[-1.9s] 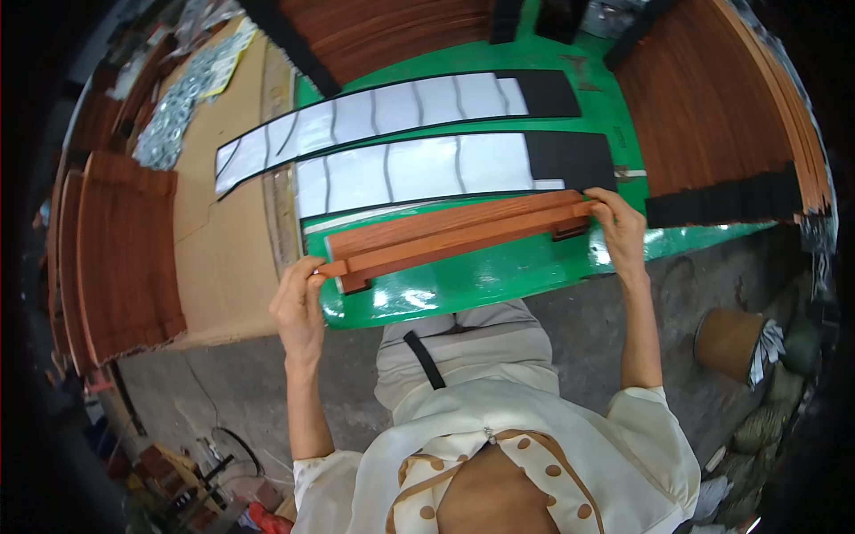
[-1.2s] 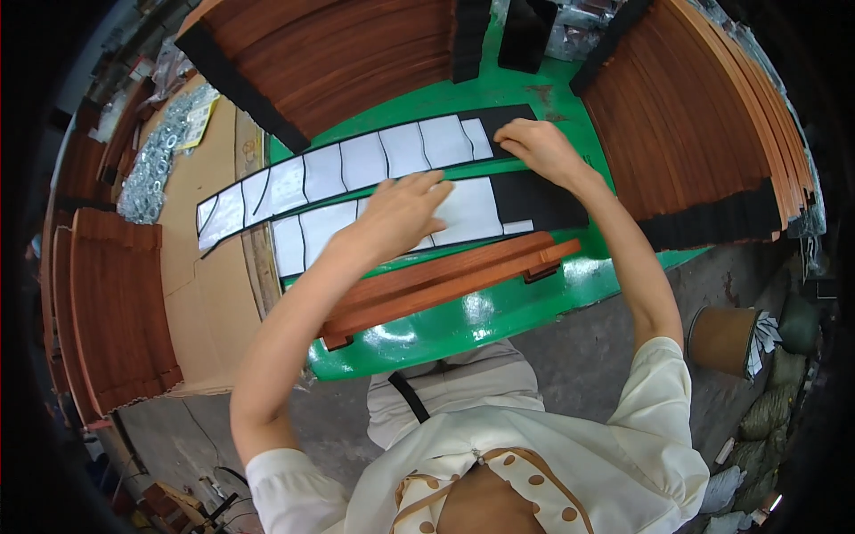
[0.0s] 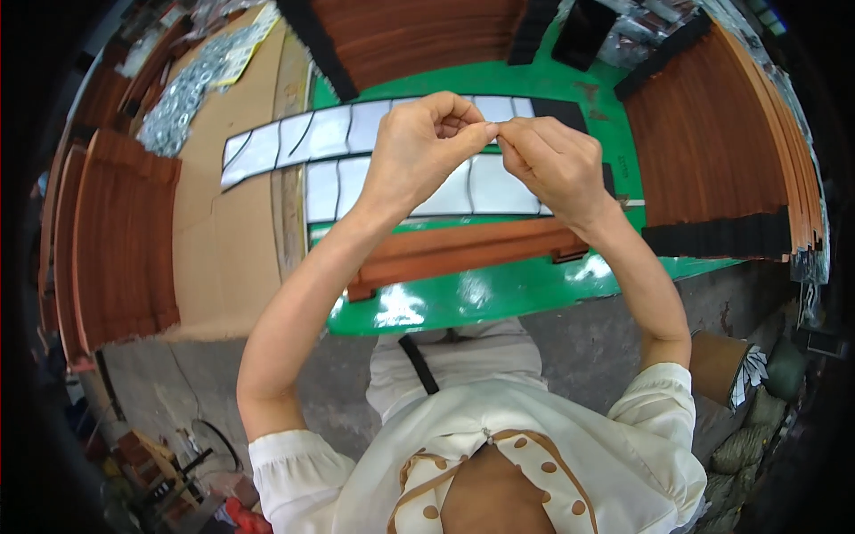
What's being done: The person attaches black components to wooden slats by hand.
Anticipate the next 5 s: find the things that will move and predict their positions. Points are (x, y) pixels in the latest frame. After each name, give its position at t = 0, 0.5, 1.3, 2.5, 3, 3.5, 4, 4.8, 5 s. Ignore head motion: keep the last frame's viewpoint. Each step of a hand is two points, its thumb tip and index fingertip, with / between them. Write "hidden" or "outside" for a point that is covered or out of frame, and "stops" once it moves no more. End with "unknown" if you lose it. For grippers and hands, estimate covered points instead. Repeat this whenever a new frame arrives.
reddish wooden slat: (468, 251) (468, 251) (475, 252) (470, 255) (495, 246) (489, 254) stops
small black adhesive pad: (496, 133) (367, 296) (325, 287) (332, 284) (345, 278) hidden hidden (364, 287) (364, 287)
small black adhesive pad: hidden hidden hidden hidden hidden hidden hidden (580, 215) (598, 231)
left hand: (487, 128)/(477, 127) (368, 283)/(354, 256) (354, 282)/(341, 262) (350, 280)/(339, 263) (334, 286)/(335, 268) (480, 215)/(507, 208) (501, 215)/(520, 214) (565, 215)/(560, 207) (583, 234)/(583, 221)
right hand: (506, 134)/(503, 130) (401, 280)/(388, 257) (368, 285)/(357, 264) (384, 282)/(368, 264) (399, 284)/(374, 266) (557, 202)/(552, 187) (550, 204)/(550, 196) (593, 232)/(595, 216) (602, 248)/(603, 223)

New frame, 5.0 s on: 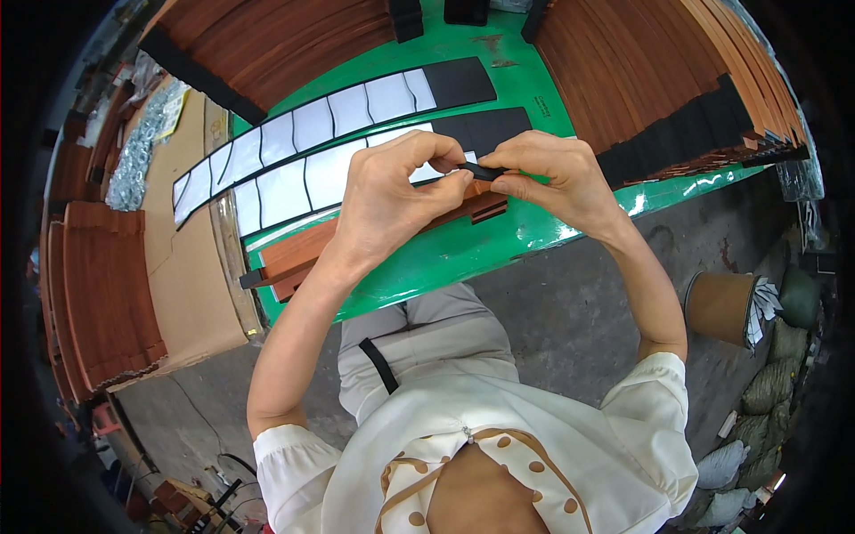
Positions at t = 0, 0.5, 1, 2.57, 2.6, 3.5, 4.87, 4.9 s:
reddish wooden slat: (334, 246) (374, 235) (380, 234) (383, 233) (383, 233) (384, 233) (377, 236) (374, 231)
small black adhesive pad: (251, 279) (249, 280) (249, 280) (248, 280) (249, 280) (248, 280) (287, 278) (288, 285)
small black adhesive pad: (481, 171) (493, 185) (490, 188) (492, 185) (492, 185) (493, 185) (521, 179) (525, 182)
left hand: (459, 178)/(455, 164) (474, 203)/(464, 178) (481, 202)/(472, 183) (481, 198)/(473, 182) (481, 197)/(473, 183) (482, 197)/(474, 182) (246, 289)/(260, 281) (248, 290)/(262, 283)
right hand: (495, 189)/(488, 162) (515, 189)/(507, 170) (512, 190)/(502, 173) (511, 188)/(501, 169) (513, 187)/(504, 167) (519, 185)/(513, 168) (535, 170)/(528, 163) (539, 172)/(532, 162)

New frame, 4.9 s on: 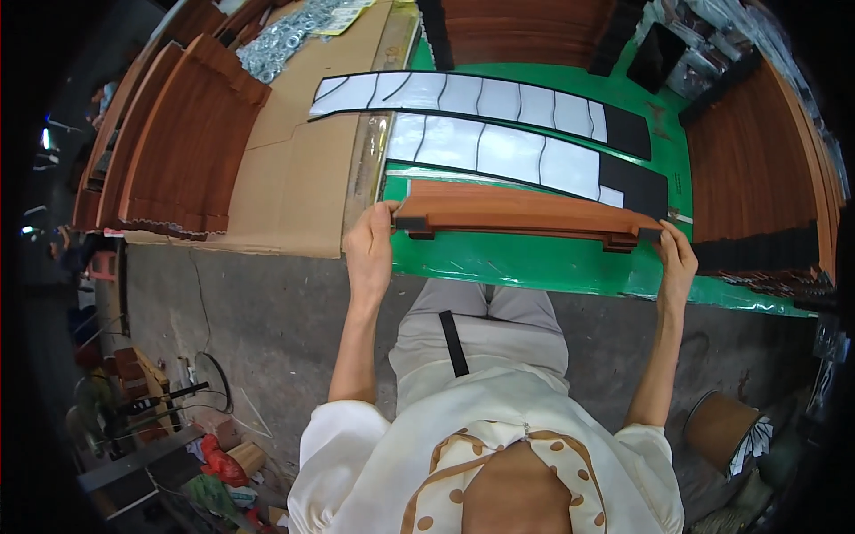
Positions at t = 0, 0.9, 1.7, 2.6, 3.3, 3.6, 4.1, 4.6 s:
reddish wooden slat: (530, 214) (511, 198) stops
reddish wooden slat: hidden (148, 116) (159, 101) (530, 202) (537, 219) stops
small black adhesive pad: (410, 223) (441, 231) (441, 231) hidden hidden hidden hidden hidden
small black adhesive pad: (649, 235) (629, 242) hidden hidden hidden hidden hidden hidden
small black adhesive pad: hidden hidden hidden hidden hidden hidden (621, 149) (637, 117)
left hand: (382, 206)/(392, 207) (142, 197)/(116, 196) (157, 202)/(141, 173) (388, 217)/(387, 199) (383, 177)/(407, 133) (532, 150)/(557, 133) (540, 153)/(566, 138) (577, 119)/(588, 95)
right hand: (663, 232)/(659, 221) (666, 228)/(666, 214) (635, 235)/(630, 231) (654, 229)/(666, 205) (666, 165)/(661, 151) (623, 156)/(602, 141) (627, 162)/(629, 150) (639, 107)/(636, 113)

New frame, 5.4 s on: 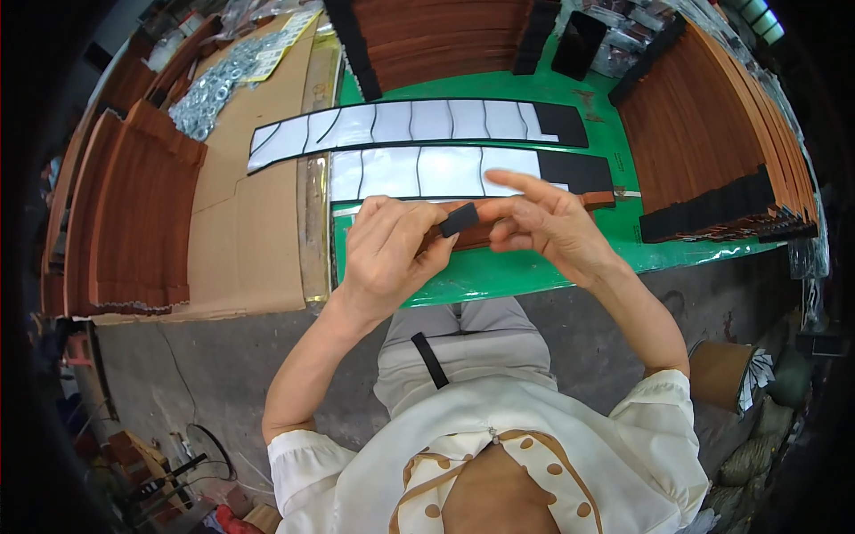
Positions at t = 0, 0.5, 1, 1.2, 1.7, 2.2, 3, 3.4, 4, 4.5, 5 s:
reddish wooden slat: (481, 230) (481, 230) (518, 215) (520, 215) (521, 216) (518, 216) (492, 232) stops
small black adhesive pad: (460, 219) (418, 294) (368, 230) stops
small black adhesive pad: hidden hidden hidden hidden hidden hidden hidden hidden (548, 173) (589, 167) (606, 208)
left hand: (438, 231)/(440, 219) (416, 306)/(403, 286) (368, 250)/(353, 225) (369, 246)/(356, 226) (368, 246)/(356, 228) (366, 245)/(361, 229) (391, 241)/(397, 213) (494, 188)/(521, 183) (507, 199)/(525, 200) (582, 165)/(572, 162) (599, 221)/(604, 192)
right hand: (508, 205)/(489, 194) (443, 298)/(428, 281) (392, 241)/(381, 219) (392, 242)/(381, 220) (392, 242)/(380, 222) (393, 240)/(380, 215) (566, 152)/(561, 134) (561, 185)/(555, 168) (561, 173)/(561, 168) (600, 176)/(600, 166) (607, 220)/(608, 199)

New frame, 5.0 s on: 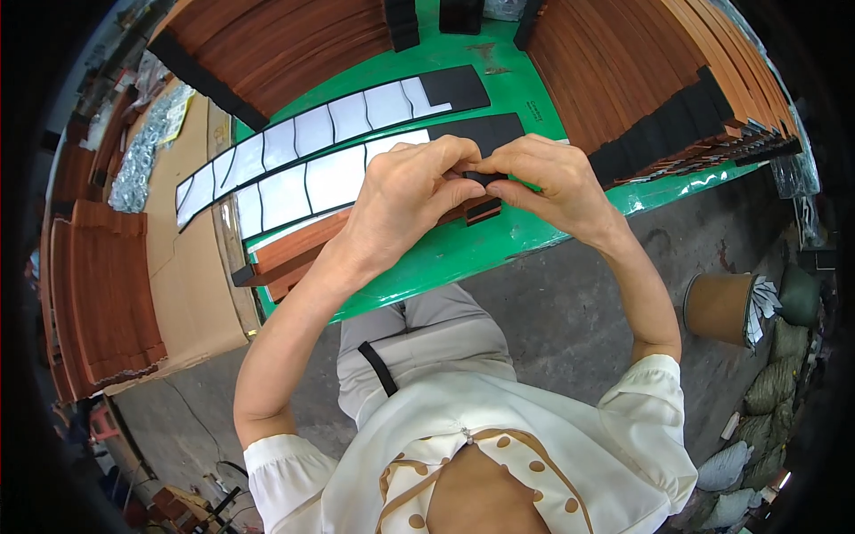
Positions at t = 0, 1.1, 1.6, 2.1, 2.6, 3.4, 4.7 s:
reddish wooden slat: (334, 243) (362, 230) stops
small black adhesive pad: (243, 276) (236, 279) (235, 280) (236, 279) (235, 280) (234, 281) (269, 275)
left hand: (475, 196)/(470, 159) (460, 190)/(453, 176) (461, 191)/(452, 176) (462, 191)/(453, 175) (460, 189)/(453, 175) (461, 189)/(453, 175) (237, 287)/(242, 279)
right hand: (492, 191)/(484, 166) (489, 181)/(479, 165) (485, 181)/(475, 166) (484, 180)/(474, 165) (500, 173)/(493, 155) (499, 174)/(495, 160) (520, 158)/(512, 159)

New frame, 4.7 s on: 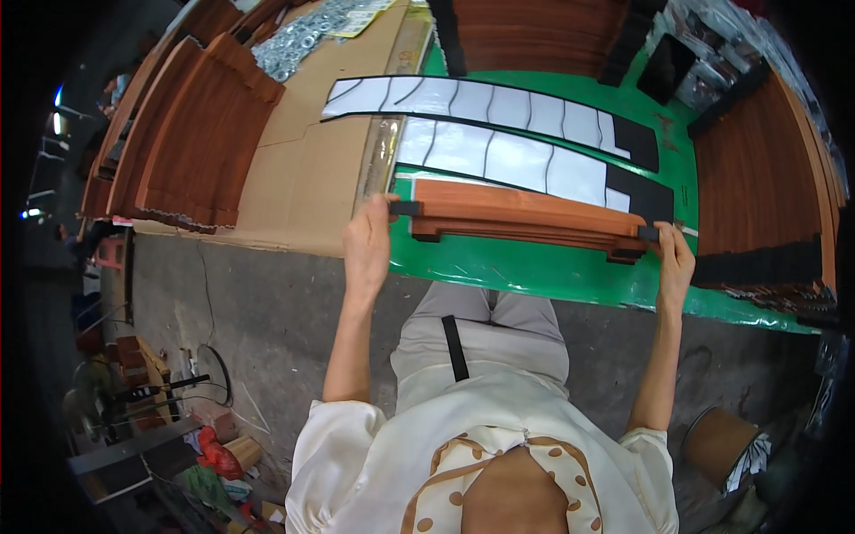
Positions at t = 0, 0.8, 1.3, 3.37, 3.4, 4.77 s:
reddish wooden slat: hidden (173, 116) (170, 110) (553, 213) stops
small black adhesive pad: (405, 208) (454, 241) (454, 241) hidden hidden hidden
small black adhesive pad: hidden hidden hidden (615, 150) (614, 149) (445, 265)
left hand: (385, 201)/(388, 197) (160, 194)/(137, 188) (167, 188)/(153, 178) (425, 133)/(431, 122) (426, 136)/(430, 126) (428, 272)/(425, 247)
right hand: (667, 230)/(658, 227) (671, 230)/(669, 217) (644, 221)/(637, 214) (623, 161)/(623, 158) (623, 159)/(623, 156) (464, 275)/(451, 249)

